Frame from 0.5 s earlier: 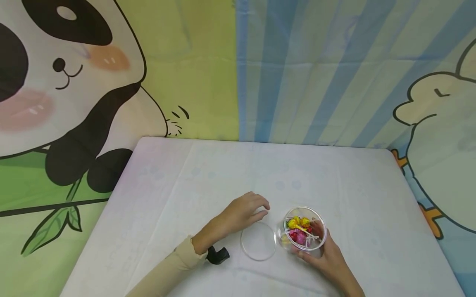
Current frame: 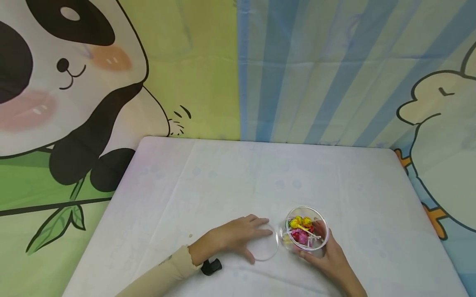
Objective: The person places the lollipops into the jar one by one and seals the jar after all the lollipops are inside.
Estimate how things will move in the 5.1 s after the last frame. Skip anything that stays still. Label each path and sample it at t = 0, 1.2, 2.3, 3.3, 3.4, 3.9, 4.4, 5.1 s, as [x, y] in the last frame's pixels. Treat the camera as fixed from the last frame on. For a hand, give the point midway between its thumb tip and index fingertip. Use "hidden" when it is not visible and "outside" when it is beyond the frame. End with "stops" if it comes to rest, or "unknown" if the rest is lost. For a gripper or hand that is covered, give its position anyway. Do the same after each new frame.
clear round jar lid: [260, 242] [280, 217] [309, 229] stops
left hand: [262, 248] [279, 221] [306, 234] [295, 226] [297, 225] [296, 223] [302, 233] [301, 226]

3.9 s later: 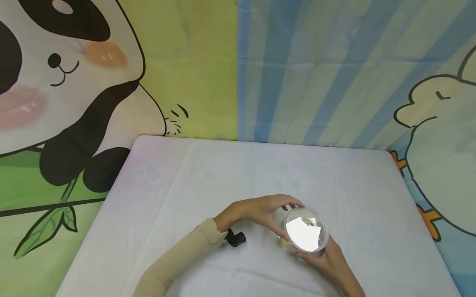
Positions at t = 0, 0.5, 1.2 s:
left hand: [295, 225] [301, 235] [300, 228]

